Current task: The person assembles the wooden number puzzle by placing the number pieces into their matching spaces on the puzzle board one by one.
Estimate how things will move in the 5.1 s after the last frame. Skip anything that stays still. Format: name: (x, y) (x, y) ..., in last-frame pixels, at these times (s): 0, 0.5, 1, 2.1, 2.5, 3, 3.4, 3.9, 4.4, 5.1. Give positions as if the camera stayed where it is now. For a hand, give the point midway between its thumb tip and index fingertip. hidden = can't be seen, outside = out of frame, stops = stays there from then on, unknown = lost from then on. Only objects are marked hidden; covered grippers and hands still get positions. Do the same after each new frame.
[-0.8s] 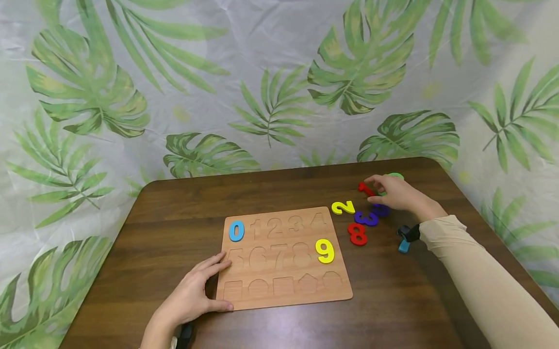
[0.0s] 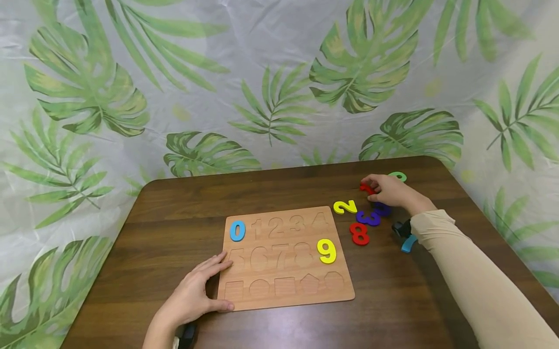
red number 1 piece: (367, 189) (366, 189) (365, 190) (364, 190) (364, 190) (359, 190) (346, 187) (326, 191) (305, 200) (278, 214)
right hand: (367, 190) (368, 191) (366, 192) (367, 190) (366, 191) (361, 190) (347, 188) (329, 192) (309, 202) (282, 217)

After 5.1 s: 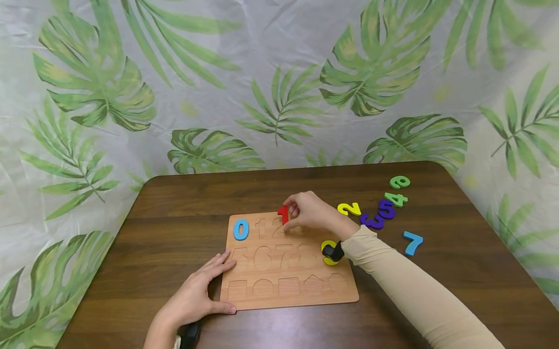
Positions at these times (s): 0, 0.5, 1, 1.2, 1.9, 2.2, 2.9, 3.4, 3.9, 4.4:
red number 1 piece: (284, 214) (268, 225) (262, 229) stops
right hand: (287, 217) (272, 226) (265, 230) (265, 230) (265, 230) (265, 229) (265, 229) (269, 225) (292, 209) (321, 201)

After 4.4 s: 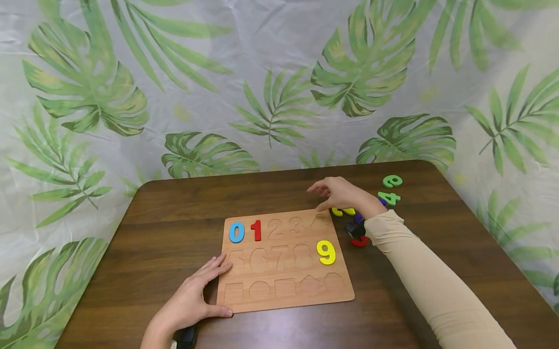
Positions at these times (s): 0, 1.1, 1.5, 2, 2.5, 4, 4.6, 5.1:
yellow number 2 piece: (343, 211) (341, 209) (341, 208) (341, 206) (344, 204) (342, 207) (338, 203) (328, 202)
right hand: (315, 201) (339, 208) (338, 207) (338, 204) (342, 199) (344, 208) (339, 204) (330, 203)

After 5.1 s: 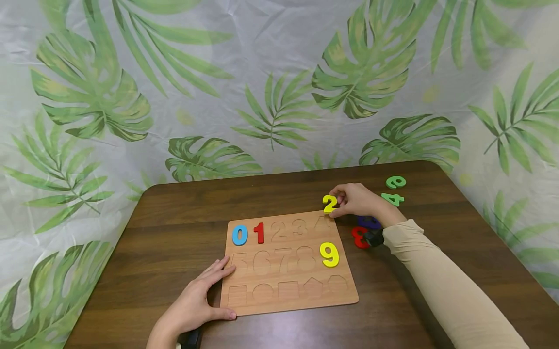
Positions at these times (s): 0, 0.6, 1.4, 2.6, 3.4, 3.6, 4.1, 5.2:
yellow number 2 piece: (330, 204) (314, 210) (295, 218) (282, 227) (278, 230) stops
right hand: (332, 205) (317, 211) (298, 220) (285, 228) (282, 232) (282, 232) (281, 232) (294, 218)

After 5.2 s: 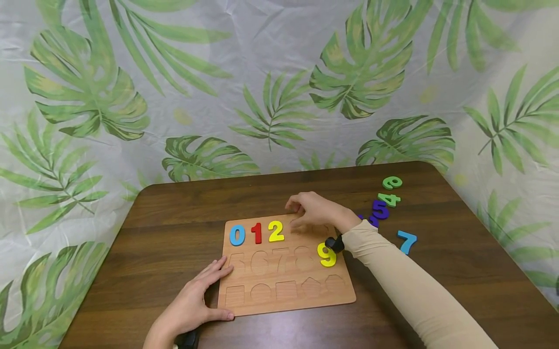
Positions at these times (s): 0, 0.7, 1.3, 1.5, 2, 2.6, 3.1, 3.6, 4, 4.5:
purple number 3 piece: (370, 221) (370, 221) (370, 221) (370, 221) (366, 221) (364, 220) (356, 216) (352, 211) (351, 211) (348, 208)
right hand: (291, 218) (326, 203) (349, 208) (356, 213) (370, 221) (372, 223) (364, 217) (361, 209) (355, 207) (350, 209)

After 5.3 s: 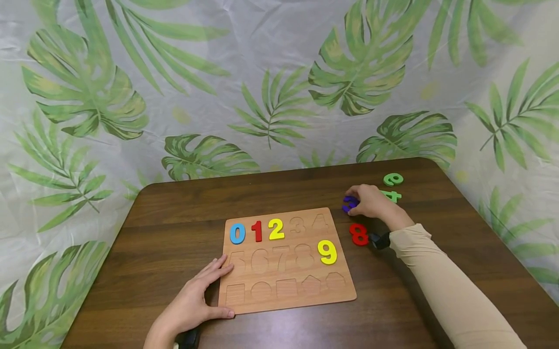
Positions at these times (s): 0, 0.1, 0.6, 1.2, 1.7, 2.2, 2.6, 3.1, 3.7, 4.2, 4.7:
purple number 3 piece: (350, 204) (350, 204) (350, 203) (350, 204) (347, 203) (339, 202) (328, 204) (316, 210) (308, 220) (303, 223) (299, 225)
right hand: (350, 204) (350, 204) (352, 203) (351, 205) (349, 205) (340, 204) (329, 205) (318, 212) (310, 221) (306, 224) (301, 227)

